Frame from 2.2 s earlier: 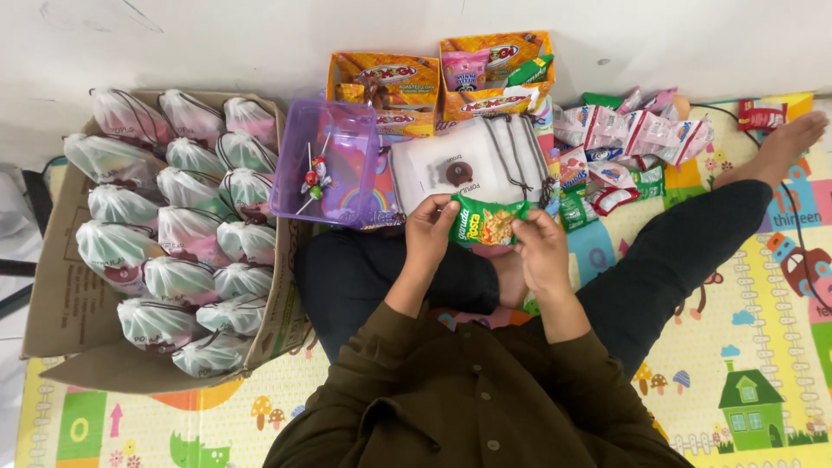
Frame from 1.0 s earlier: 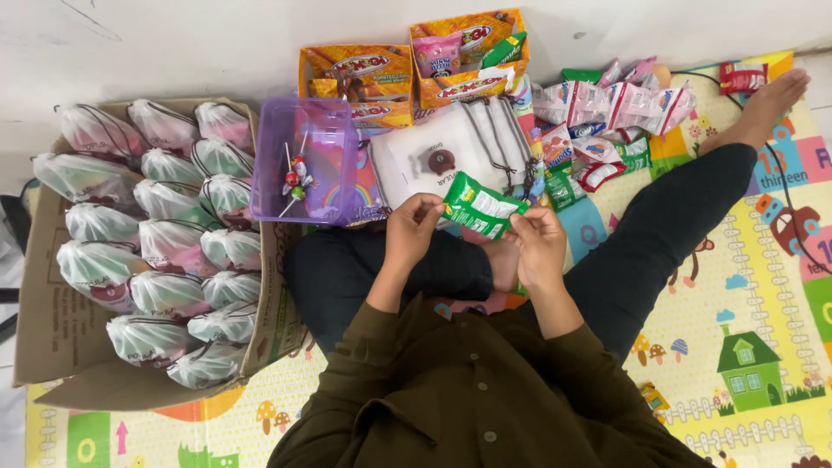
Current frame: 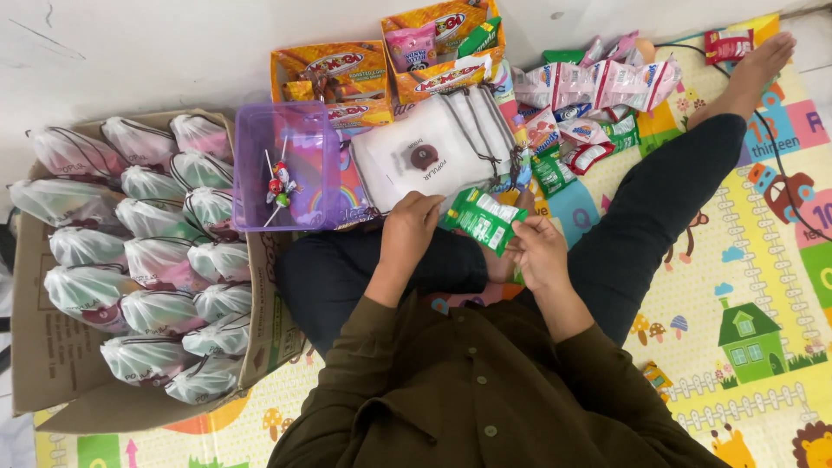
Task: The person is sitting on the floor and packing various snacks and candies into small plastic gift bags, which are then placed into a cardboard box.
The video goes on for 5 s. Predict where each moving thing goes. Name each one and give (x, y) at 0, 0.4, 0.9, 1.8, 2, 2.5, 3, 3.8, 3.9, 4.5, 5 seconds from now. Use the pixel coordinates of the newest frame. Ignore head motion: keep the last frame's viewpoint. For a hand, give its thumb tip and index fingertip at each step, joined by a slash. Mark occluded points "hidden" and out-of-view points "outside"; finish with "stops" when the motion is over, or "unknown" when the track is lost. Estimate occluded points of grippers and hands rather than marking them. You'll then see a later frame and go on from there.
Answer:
green Garuda Rosta snack packet: (482, 218) (471, 204) (445, 191) (439, 163) (437, 160) (435, 156) (433, 150) (427, 142) stops
translucent drawstring gift bag with bear print: (415, 159) (416, 163) (419, 162) (439, 171) (435, 165) (433, 161) (429, 158) (423, 156) stops
left hand: (436, 208)/(440, 198) (446, 213)/(452, 205) (447, 216)/(454, 207) (454, 239)/(437, 202) (440, 229)/(438, 201) (429, 230)/(439, 202) (427, 224)/(434, 196) (428, 211)/(420, 185) (428, 212)/(419, 181) (453, 175)/(450, 146) (459, 172)/(459, 143)
right hand: (514, 225)/(522, 226) (499, 213)/(510, 215) (474, 224)/(474, 197) (459, 207)/(460, 186) (453, 206)/(453, 188) (448, 197)/(448, 186) (443, 198)/(444, 184) (515, 187)/(501, 178) (544, 159)/(537, 145) (586, 106)/(590, 90) (588, 113)/(584, 110)

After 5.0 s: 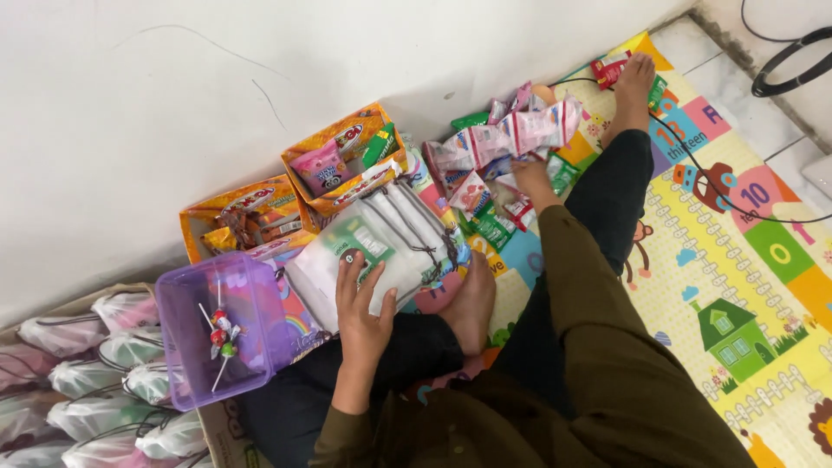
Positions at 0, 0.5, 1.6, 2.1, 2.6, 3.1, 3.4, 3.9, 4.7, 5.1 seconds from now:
blue Hello Panda snack packet: (498, 168) (528, 188) (405, 359) (411, 358) (394, 352) (421, 349) (438, 333) (423, 343) (387, 298) (354, 285)
left hand: (393, 288)/(383, 264) (400, 307)/(392, 290) (376, 337)/(382, 334) (376, 331)/(385, 331) (363, 351)/(375, 342) (398, 356)/(388, 331) (385, 345)/(376, 334) (376, 331)/(376, 323) (399, 333)/(400, 328) (402, 332)/(395, 326)
right hand: (511, 163)/(507, 160) (534, 178)/(569, 147) (435, 323)/(434, 318) (439, 324)/(443, 322) (435, 351)/(426, 338) (449, 340)/(449, 322) (466, 331)/(467, 317) (451, 334)/(449, 320) (417, 305)/(424, 297) (391, 289)/(389, 276)

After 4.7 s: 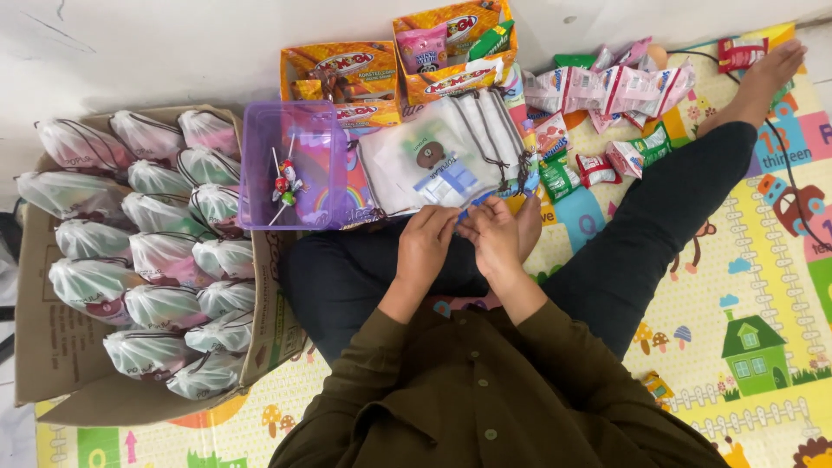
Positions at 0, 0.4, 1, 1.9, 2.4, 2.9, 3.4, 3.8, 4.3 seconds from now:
green Garuda Rosta snack packet: (433, 147) (433, 147) (446, 163) (459, 158) (437, 160) (395, 153) stops
translucent drawstring gift bag with bear print: (432, 161) (432, 164) (438, 192) (451, 195) (460, 189) (425, 166) (418, 164) stops
blue Hello Panda snack packet: (450, 187) (418, 171) (416, 184) (425, 185) (431, 160) (436, 134) stops
left hand: (455, 217)/(460, 211) (457, 220)/(454, 209) (409, 186)/(406, 179) (442, 197)/(434, 181) (430, 195)/(419, 170) (406, 161)/(395, 158) (411, 165)/(377, 126) (414, 165)/(414, 145) (408, 168)/(404, 136)
right hand: (470, 210)/(479, 203) (447, 191)/(448, 178) (448, 211)/(439, 191) (503, 211)/(495, 199) (483, 200)/(488, 191) (438, 207)/(429, 182) (443, 213)/(445, 207) (449, 225)/(441, 219) (457, 176)/(444, 168)

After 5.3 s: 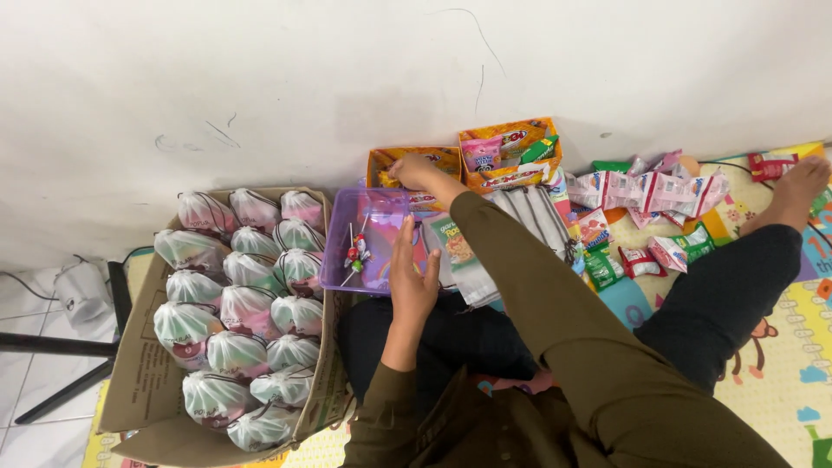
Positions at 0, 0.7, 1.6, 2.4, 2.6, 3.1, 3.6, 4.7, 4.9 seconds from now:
translucent drawstring gift bag with bear print: (465, 257) (465, 257) (465, 257) (481, 246) stops
small orange Momogi snack packet: (389, 178) (486, 265) (514, 309) (527, 323) (523, 313) (497, 267) (490, 245) (493, 229) (494, 228)
left hand: (438, 250)/(411, 216) (446, 250)/(461, 249) (473, 289)/(490, 289) (494, 304)/(496, 283) (492, 306)/(498, 285) (488, 296)/(500, 286) stops
right hand: (391, 173)/(389, 177) (507, 275)/(507, 278) (539, 323)/(532, 320) (543, 335)/(550, 322) (537, 324)/(544, 313) (513, 294)/(524, 298) (494, 277)/(496, 269) (481, 276)/(492, 288) (485, 273)/(496, 281)

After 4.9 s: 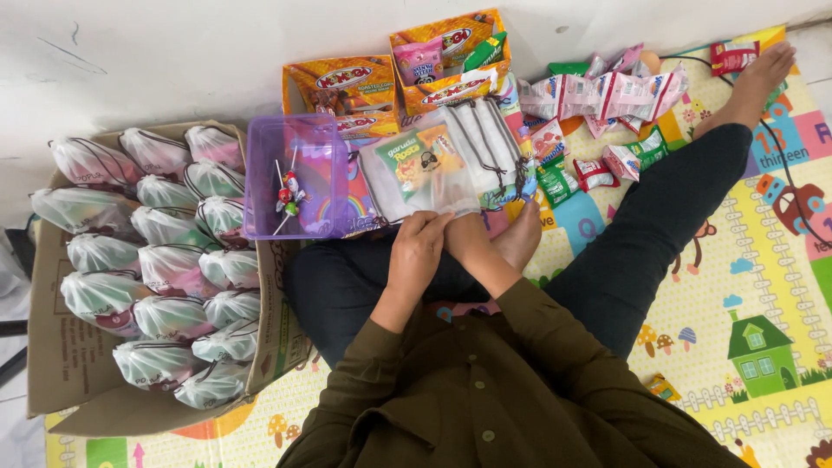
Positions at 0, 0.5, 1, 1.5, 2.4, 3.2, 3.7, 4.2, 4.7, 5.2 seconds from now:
red lollipop: (291, 182) (291, 182) (291, 182) (293, 171) (296, 143) (467, 240) (453, 247) (454, 247) (461, 216) (445, 186)
left hand: (439, 226)/(451, 216) (440, 188)/(427, 163) (439, 183)/(425, 162) (284, 157)/(287, 166) (301, 150)/(293, 127) (467, 244)/(472, 233) (447, 248)/(450, 235) (447, 245)/(443, 207) (439, 221)/(447, 186) (454, 223)/(465, 197)
right hand: (435, 202)/(449, 209) (437, 203)/(445, 196) (426, 200)/(425, 186) (476, 244)/(469, 236) (497, 238)/(490, 228) (488, 254)/(477, 260) (480, 258)/(478, 252) (484, 262)/(483, 252) (464, 221)/(460, 216) (445, 199)/(444, 196)

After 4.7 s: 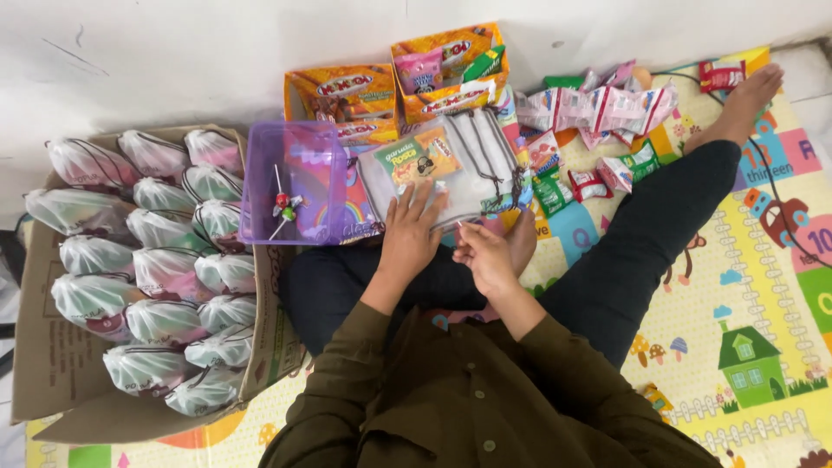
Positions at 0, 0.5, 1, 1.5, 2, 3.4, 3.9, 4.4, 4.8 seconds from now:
translucent drawstring gift bag with bear print: (428, 173) (432, 183) (432, 185) (435, 192) (436, 195) (443, 163) (436, 162) (439, 169) (433, 177)
red lollipop: (459, 224) (445, 194) (428, 160) hidden hidden hidden hidden hidden hidden
left hand: (438, 228)/(446, 194) (453, 231)/(464, 205) (450, 233)/(461, 207) (426, 187)/(432, 157) (391, 188)/(408, 146) (422, 170)/(416, 167) (393, 153)/(393, 142) (359, 155)/(373, 144) (314, 165)/(324, 156)
right hand: (462, 229)/(458, 224) (445, 207)/(443, 204) (435, 215)/(432, 207) (444, 248)/(445, 234) (466, 194)/(450, 180) (471, 155)/(474, 145) (476, 146)/(484, 122) (503, 138)/(494, 134) (543, 130)/(531, 130)

